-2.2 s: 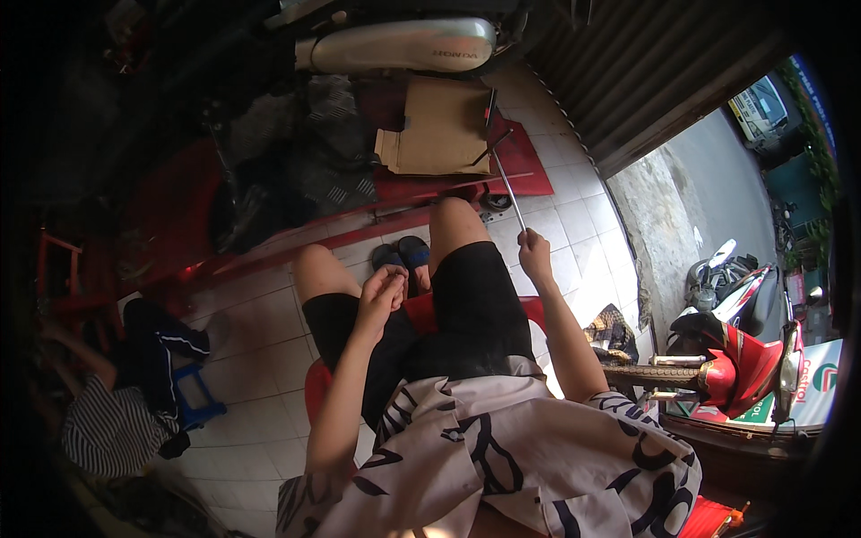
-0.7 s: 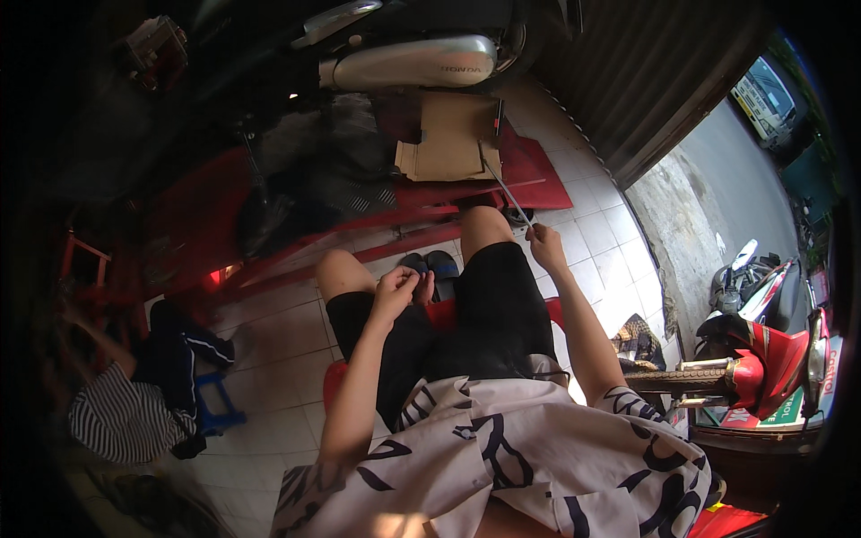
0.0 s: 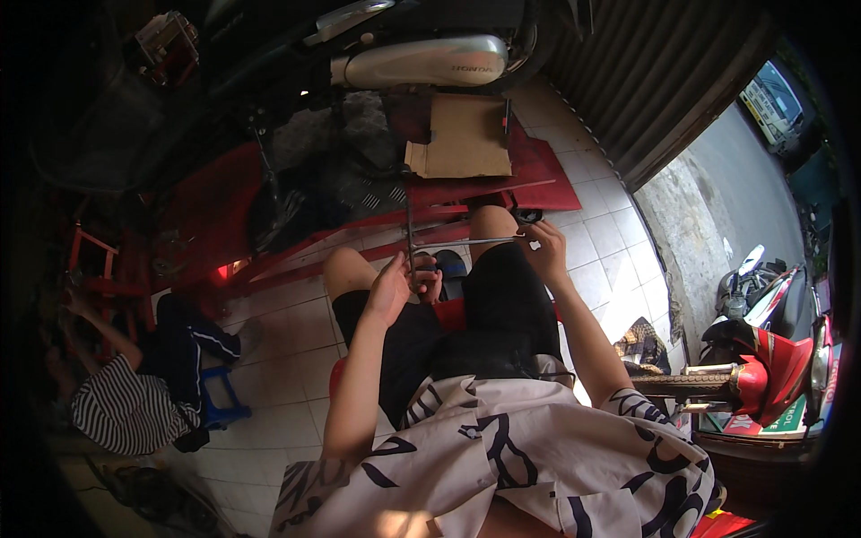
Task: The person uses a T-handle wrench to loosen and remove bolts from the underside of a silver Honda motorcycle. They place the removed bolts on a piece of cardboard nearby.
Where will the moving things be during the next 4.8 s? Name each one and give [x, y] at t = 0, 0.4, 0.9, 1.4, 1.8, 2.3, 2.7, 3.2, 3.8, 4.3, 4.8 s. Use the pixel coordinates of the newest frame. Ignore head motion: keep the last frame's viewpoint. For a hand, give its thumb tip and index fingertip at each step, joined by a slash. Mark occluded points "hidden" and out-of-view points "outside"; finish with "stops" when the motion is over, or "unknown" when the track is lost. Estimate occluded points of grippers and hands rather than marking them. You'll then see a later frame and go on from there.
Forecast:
metal T-handle wrench: [464, 242] [459, 246] [452, 255] [464, 254] [463, 249] [501, 197] [581, 241] [524, 200] [608, 219] [514, 230] [582, 233]
left hand: [398, 250]/[422, 256] [412, 263]/[421, 263] [398, 265]/[403, 261] [402, 265]/[400, 252] [393, 268]/[389, 248] [401, 257]/[410, 260] [400, 260]/[408, 262] [397, 262]/[401, 264] [405, 266]/[410, 268] stops
right hand: [519, 238]/[523, 233] [511, 247]/[520, 240] [500, 259]/[505, 252] [511, 249]/[516, 247] [507, 245]/[518, 247] [524, 219]/[527, 237] [585, 222]/[580, 244] [549, 214]/[553, 231] [579, 209]/[574, 234] [557, 218]/[566, 228] [580, 213]/[566, 217]

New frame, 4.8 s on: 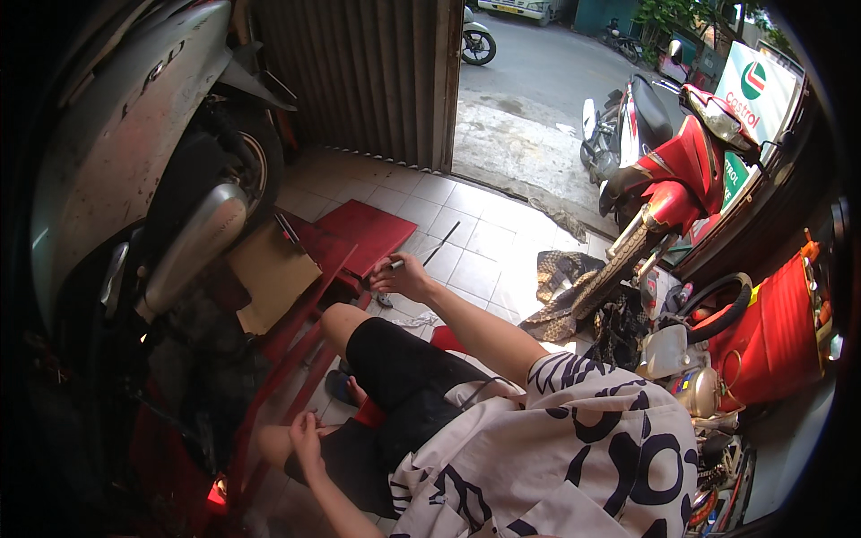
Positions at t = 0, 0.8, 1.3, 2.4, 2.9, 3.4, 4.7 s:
metal T-handle wrench: [408, 266] [350, 256] [407, 265] [411, 238] [411, 203] [361, 290] [336, 418]
left hand: [310, 414]/[316, 410] [312, 412]/[317, 409] [316, 411]/[322, 408] [321, 409]/[325, 405] [317, 407]/[323, 403] [315, 405]/[320, 401] [326, 410]/[342, 402]
right hand: [393, 253]/[383, 268] [381, 259]/[383, 273] [398, 250]/[373, 271] [384, 255]/[386, 260] [420, 209]/[408, 219] [350, 296]/[350, 285] [356, 365]/[390, 380]

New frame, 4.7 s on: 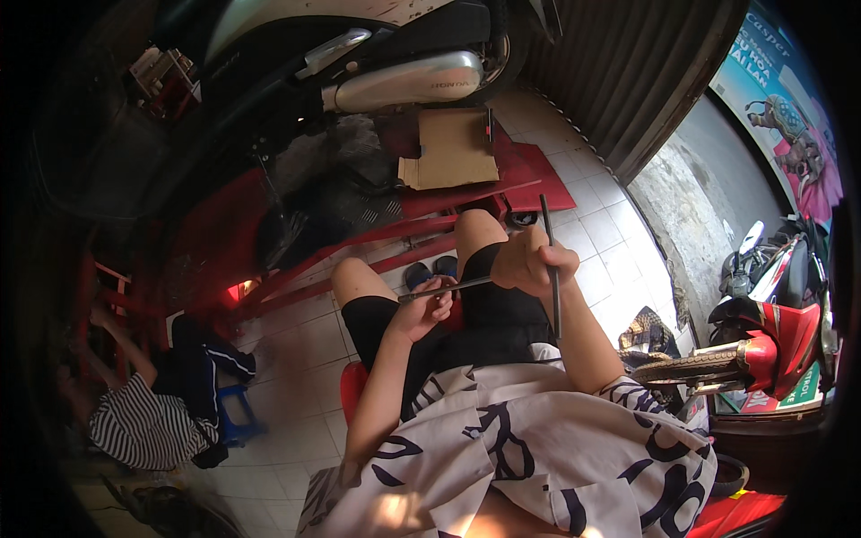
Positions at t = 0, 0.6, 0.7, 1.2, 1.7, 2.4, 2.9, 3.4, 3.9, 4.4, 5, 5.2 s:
metal T-handle wrench: [482, 281] [437, 271] [430, 261] [401, 228] [336, 182] [331, 138] [335, 120] [321, 125] [331, 125] [329, 126] [328, 129] [337, 124]
left hand: [435, 277]/[453, 281] [377, 256]/[392, 253] [375, 241]/[392, 238] [397, 209]/[405, 230] [326, 192]/[333, 197] [346, 189]/[345, 185] [363, 149]/[349, 170] [286, 174]/[316, 181] [301, 182]/[281, 176] [366, 203]/[330, 178] [360, 187]/[319, 170] [379, 184]/[335, 160]
right hand: [545, 249]/[545, 283] [496, 291]/[466, 275] [496, 279]/[459, 277] [475, 325]/[412, 270] [342, 190]/[348, 208] [329, 121]/[329, 133] [334, 103]/[332, 114] [322, 119]/[309, 137] [333, 135]/[325, 151] [325, 127]/[322, 141] [328, 121]/[323, 132] [333, 118]/[327, 127]

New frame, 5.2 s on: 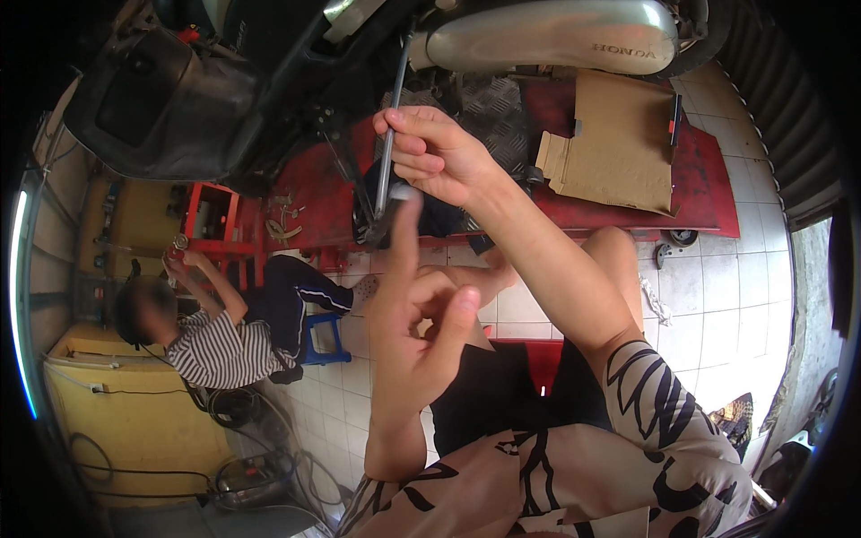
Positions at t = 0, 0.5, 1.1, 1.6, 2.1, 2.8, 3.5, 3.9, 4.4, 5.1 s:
metal T-handle wrench: [390, 134] [399, 123] [399, 123] [392, 134] [402, 131] [418, 125] [447, 143] [507, 170] [510, 247] [494, 189]
small metal bolt: hidden hidden hidden hidden hidden hidden hidden hidden [459, 55] [615, 171]
left hand: [446, 275]/[382, 209] [431, 280]/[343, 220] [469, 303]/[419, 233] [482, 295]/[409, 218] [456, 289]/[373, 227] [497, 299]/[462, 225] [355, 245]/[352, 204] [421, 38]/[396, 35] [464, 71]/[454, 68] [453, 250]/[440, 226]
right hand: [395, 112]/[384, 129] [408, 97]/[391, 110] [405, 94]/[391, 106] [398, 105]/[386, 115] [410, 98]/[395, 108] [424, 72]/[400, 93] [443, 112]/[449, 136] [495, 172]/[513, 195] [522, 259]/[526, 267] [481, 164]/[497, 196]

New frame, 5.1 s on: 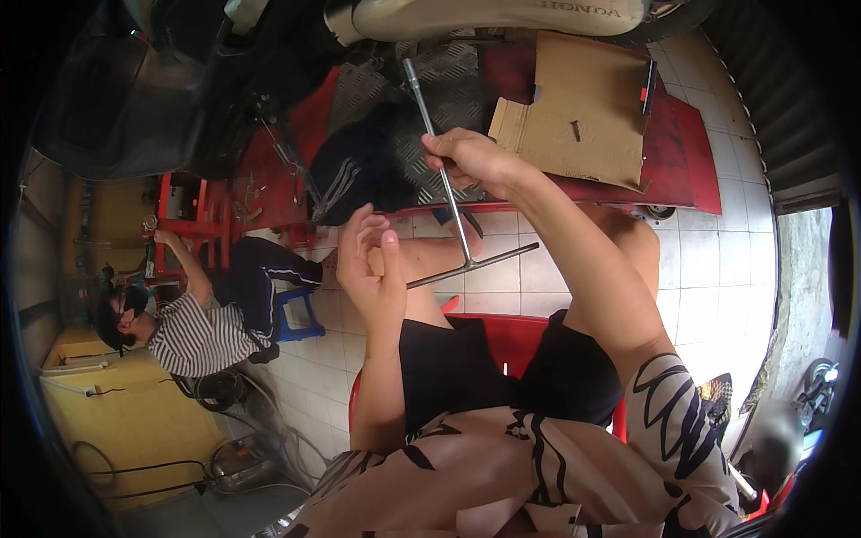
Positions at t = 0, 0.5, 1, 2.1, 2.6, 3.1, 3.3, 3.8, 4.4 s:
metal T-handle wrench: [440, 161] [428, 147] [402, 138] [369, 152] [371, 154] [330, 163] [348, 154] [341, 159] [352, 151]
left hand: [393, 229]/[379, 205] [468, 249]/[482, 244] [447, 229]/[440, 215] [396, 239]/[386, 235] [378, 226]/[403, 232] [310, 220]/[344, 230] [340, 222]/[373, 224] [318, 237]/[360, 235] [337, 237]/[313, 226]
right hand: [426, 136]/[444, 169] [427, 101]/[441, 134] [398, 79]/[407, 112] [368, 79]/[369, 105] [369, 82]/[371, 108] [345, 90]/[336, 113] [362, 89]/[358, 119] [356, 94]/[358, 129] [354, 152]/[358, 175]

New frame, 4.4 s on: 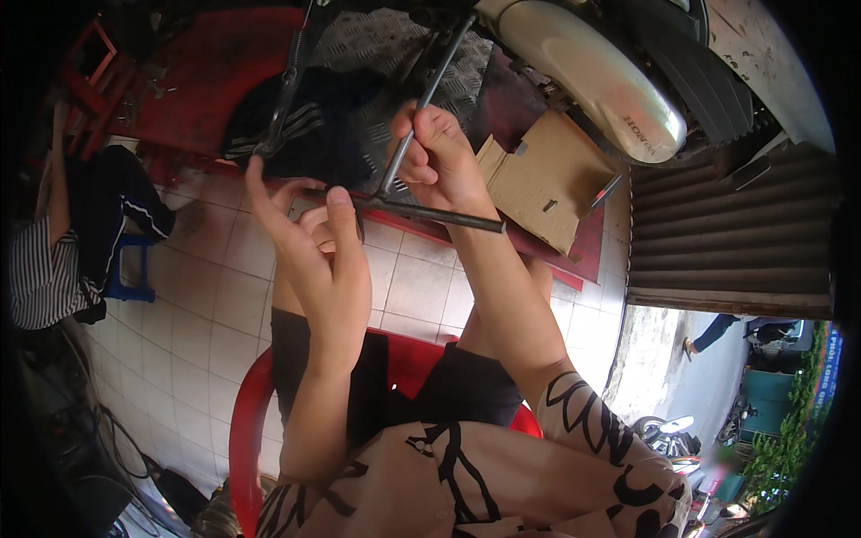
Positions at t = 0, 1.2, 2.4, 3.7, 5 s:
metal T-handle wrench: [422, 105] [440, 108] [419, 95] [437, 107] [448, 111]
left hand: [337, 194]/[291, 162] [436, 255]/[398, 176] [394, 216]/[392, 199] [459, 288]/[407, 195] [483, 314]/[451, 228]
right hand: [428, 109]/[403, 134] [448, 87]/[429, 99] [427, 104]/[408, 115] [450, 85]/[427, 100] [469, 75]/[445, 79]

